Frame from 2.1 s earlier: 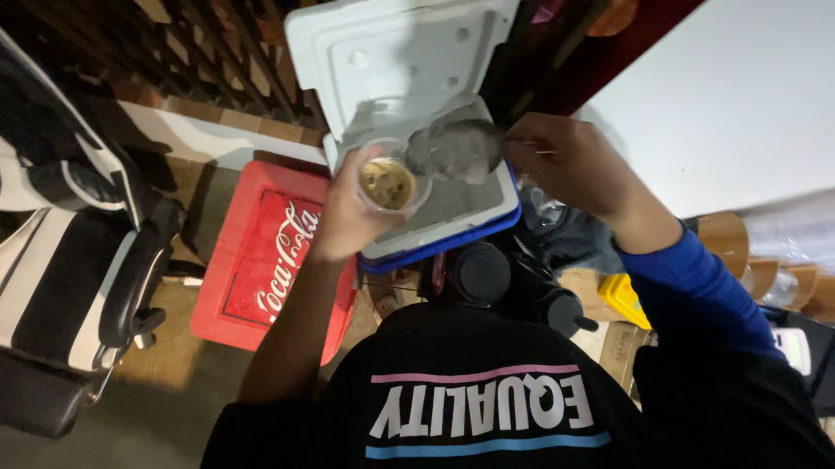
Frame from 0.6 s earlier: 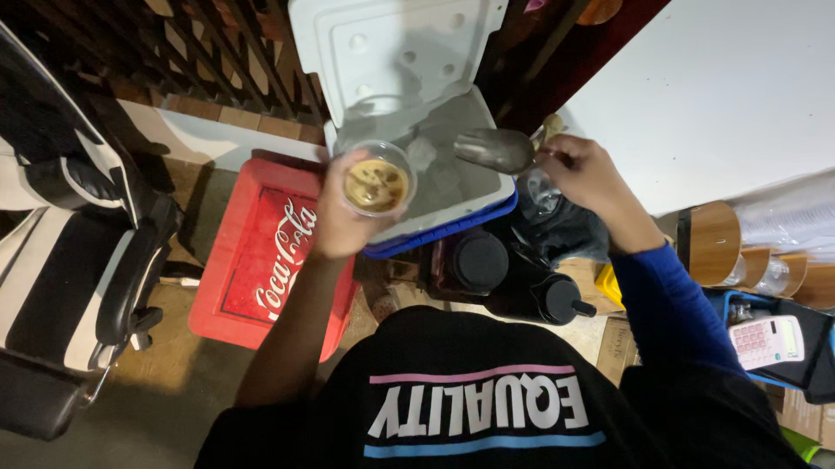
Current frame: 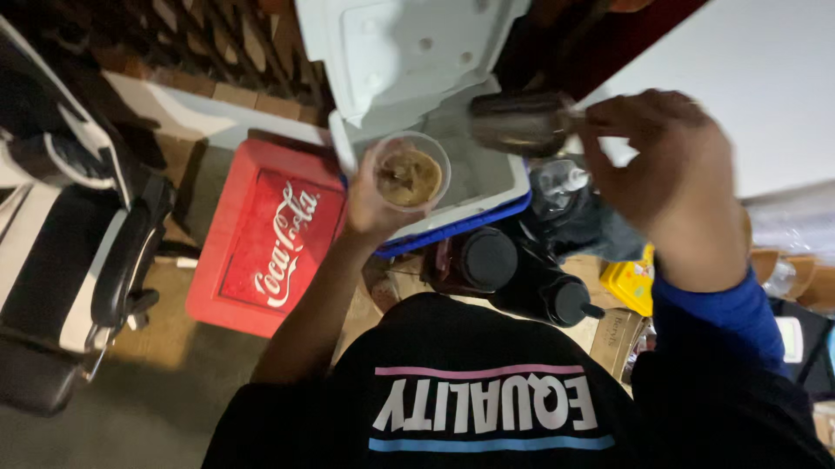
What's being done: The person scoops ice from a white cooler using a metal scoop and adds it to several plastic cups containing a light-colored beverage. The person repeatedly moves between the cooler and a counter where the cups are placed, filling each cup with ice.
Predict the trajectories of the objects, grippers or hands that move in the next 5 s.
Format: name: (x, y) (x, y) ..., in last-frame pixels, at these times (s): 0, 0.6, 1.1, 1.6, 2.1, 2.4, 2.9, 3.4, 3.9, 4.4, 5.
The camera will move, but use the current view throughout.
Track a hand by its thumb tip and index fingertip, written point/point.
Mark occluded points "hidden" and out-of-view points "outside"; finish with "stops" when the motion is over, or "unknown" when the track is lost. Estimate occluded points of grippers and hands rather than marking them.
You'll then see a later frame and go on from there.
metal ice scoop: (519, 124) (390, 170) (397, 179) (373, 170) (231, 271) (242, 364) outside outside outside outside (344, 163)
plastic cup of pale frothy coffee: (408, 173) (248, 247) (256, 244) (311, 238) (289, 287) (286, 394) outside outside outside outside hidden
plastic cup of chocolate drink: hidden hidden hidden hidden hidden outside outside outside outside outside (216, 450)
left hand: (433, 209)/(394, 138) (291, 253)/(213, 207) (299, 258)/(229, 209) (321, 265)/(253, 223) (278, 345)/(198, 327) outside outside outside outside outside (280, 391)/(183, 423)
right hand: (590, 128)/(588, 122) (424, 176)/(426, 173) (433, 180)/(433, 172) (425, 161)/(425, 152) (273, 233)/(262, 218) (256, 325)/(254, 316) outside outside outside outside (397, 152)/(399, 145)

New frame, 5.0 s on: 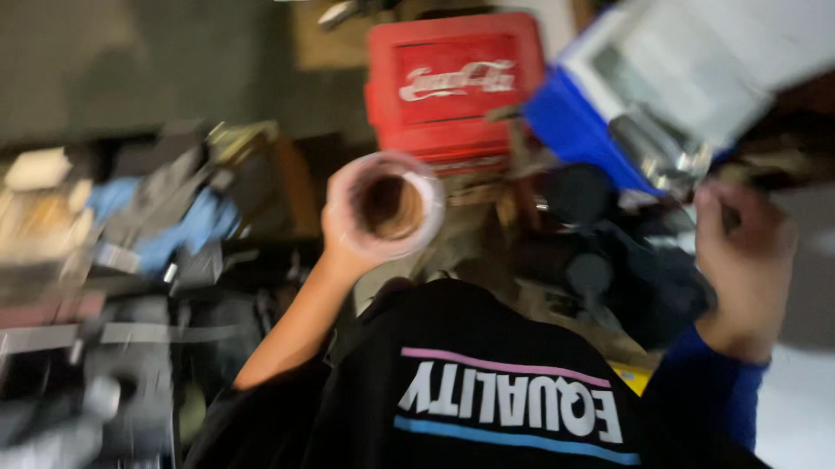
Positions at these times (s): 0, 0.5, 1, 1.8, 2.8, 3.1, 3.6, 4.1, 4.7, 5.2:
metal ice scoop: (652, 150) (649, 195) (583, 223) (592, 232) outside outside (616, 237) (589, 220) (611, 216) (706, 243)
plastic cup of chocolate drink: (388, 206) (523, 195) (538, 242) (544, 232) (752, 223) (738, 182) (602, 149) (595, 136) (625, 145) (712, 168)
left hand: (434, 224)/(381, 157) (520, 239)/(526, 164) (522, 275)/(556, 225) (523, 268)/(562, 213) (697, 256)/(765, 187) (687, 229)/(739, 146) (577, 193)/(602, 110) (570, 185)/(589, 102) (594, 192)/(619, 112) (664, 210)/(707, 127)
right hand: (705, 199)/(711, 197) (672, 210)/(673, 214) (612, 242)/(609, 231) (622, 252)/(620, 249) outside outside (631, 259)/(631, 260) (610, 245)/(612, 234) (640, 250)/(635, 247) (735, 283)/(733, 281)

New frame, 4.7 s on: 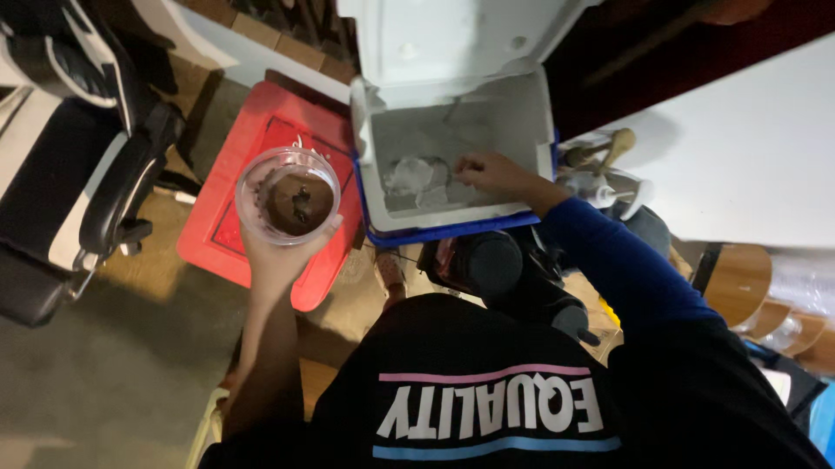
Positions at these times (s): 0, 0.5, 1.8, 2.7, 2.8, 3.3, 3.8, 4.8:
metal ice scoop: (420, 176) (478, 138) (416, 198) (500, 119) (530, 107) (429, 146) (400, 149) (530, 148)
plastic cup of chocolate drink: (291, 197) (355, 147) (304, 190) (434, 140) (425, 139) (310, 187) (265, 220) (469, 157)
left hand: (339, 220)/(279, 165) (394, 179)/(342, 113) (348, 215)/(290, 157) (465, 176)/(427, 94) (459, 174)/(418, 97) (359, 207)/(295, 154) (321, 233)/(250, 188) (479, 200)/(462, 119)
right hand: (460, 177)/(458, 175) (521, 144)/(522, 141) (449, 185)/(452, 180) (571, 110)/(586, 92) (607, 111)/(623, 108) (457, 146)/(459, 145) (429, 149)/(426, 144) (595, 158)/(599, 148)

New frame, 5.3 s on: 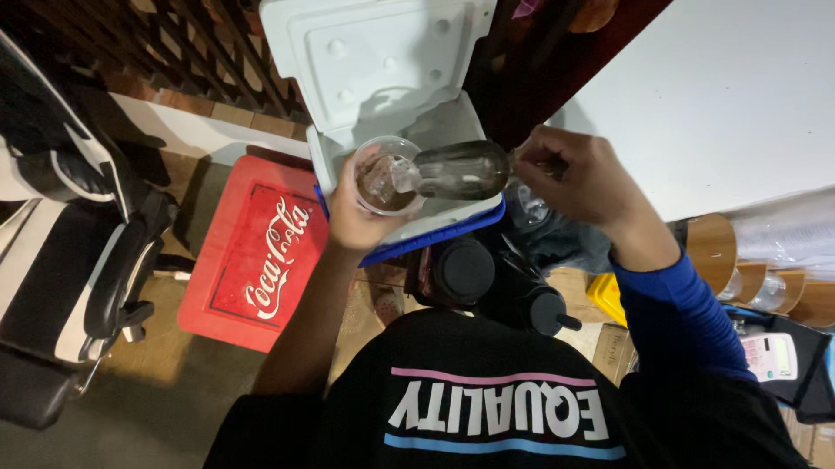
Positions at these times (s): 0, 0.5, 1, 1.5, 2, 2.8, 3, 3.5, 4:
metal ice scoop: (461, 171) (440, 141) hidden hidden hidden hidden hidden (341, 211) (400, 224)
plastic cup of chocolate drink: (388, 177) (362, 192) (266, 299) outside outside outside outside hidden hidden
plastic cup of tan milky coffee: hidden hidden hidden outside outside outside outside outside (303, 414)
left hand: (418, 207)/(374, 147) (395, 213)/(343, 161) (300, 310)/(229, 284) outside outside outside outside (300, 420)/(227, 433) (353, 367)/(287, 352)
right hand: (517, 166)/(523, 163) (495, 144)/(498, 144) (294, 302)/(229, 239) outside outside outside (379, 451)/(359, 455) (402, 198)/(400, 188) (429, 231)/(418, 226)

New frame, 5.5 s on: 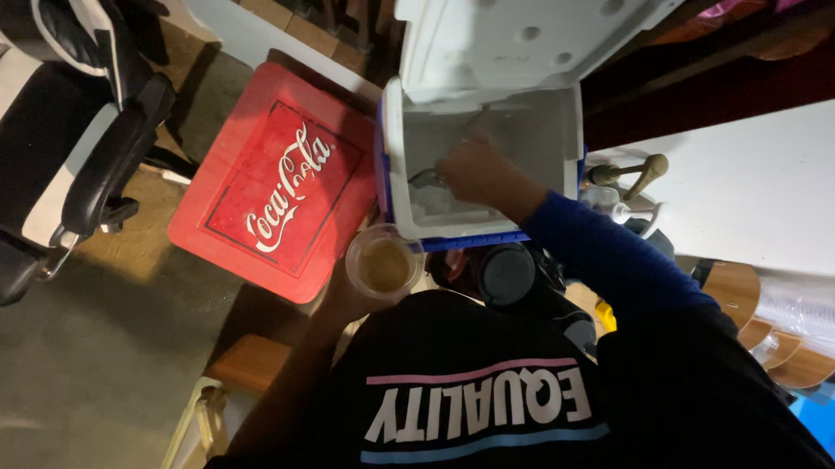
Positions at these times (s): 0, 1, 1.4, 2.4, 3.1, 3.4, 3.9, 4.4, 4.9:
metal ice scoop: (425, 182) (452, 166) (488, 133) (515, 170) (468, 194) (440, 192) (433, 182) (462, 135) (545, 140)
plastic cup of tan milky coffee: (385, 263) (366, 193) (460, 174) (408, 161) (352, 184) (360, 180) (362, 184) (389, 181) (580, 167)
left hand: (404, 294)/(387, 234) (375, 215)/(336, 153) (421, 202)/(398, 119) (399, 193)/(348, 123) (378, 217)/(325, 154) (382, 210)/(329, 150) (376, 211)/(327, 150) (387, 205)/(340, 139) (498, 179)/(485, 111)
right hand: (448, 180)/(447, 176) (490, 172)/(487, 170) (549, 128)/(547, 137) (532, 171)/(539, 163) (493, 194)/(492, 187) (472, 192)/(461, 181) (476, 180)/(469, 172) (502, 149)/(495, 152) (606, 141)/(606, 132)

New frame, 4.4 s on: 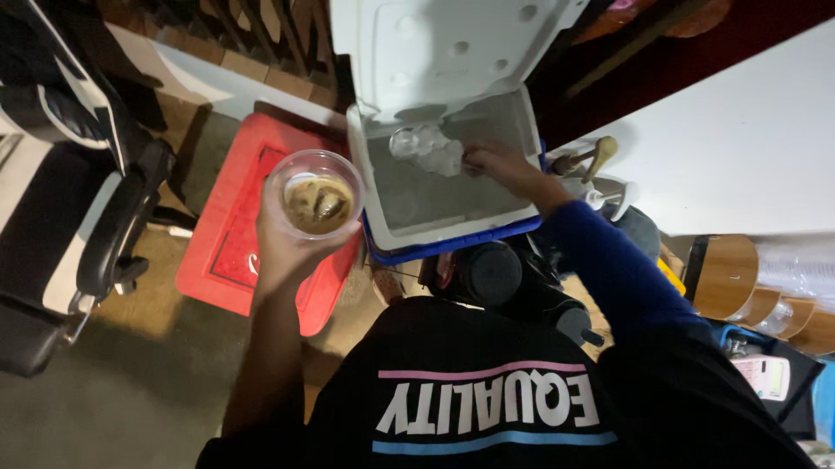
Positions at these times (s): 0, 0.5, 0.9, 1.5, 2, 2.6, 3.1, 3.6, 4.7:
metal ice scoop: (431, 150) (489, 142) (512, 140) (487, 151) (488, 134) (478, 194) (439, 212) (438, 217) (518, 152)
plastic cup of tan milky coffee: (316, 195) (446, 153) (444, 147) (432, 156) (424, 160) (362, 187) (326, 196) (324, 198) (402, 186)
left hand: (355, 224)/(301, 168) (458, 185)/(433, 123) (462, 179)/(431, 122) (459, 178)/(421, 128) (454, 187)/(418, 136) (402, 222)/(355, 158) (370, 213)/(316, 165) (367, 221)/(315, 171) (422, 220)/(389, 155)
right hand: (471, 158)/(465, 162) (547, 136)/(547, 128) (574, 137)/(575, 135) (546, 158)/(555, 154) (560, 141)/(569, 139) (486, 195)/(498, 185) (456, 213)/(463, 202) (473, 203)/(473, 196) (593, 144)/(585, 143)

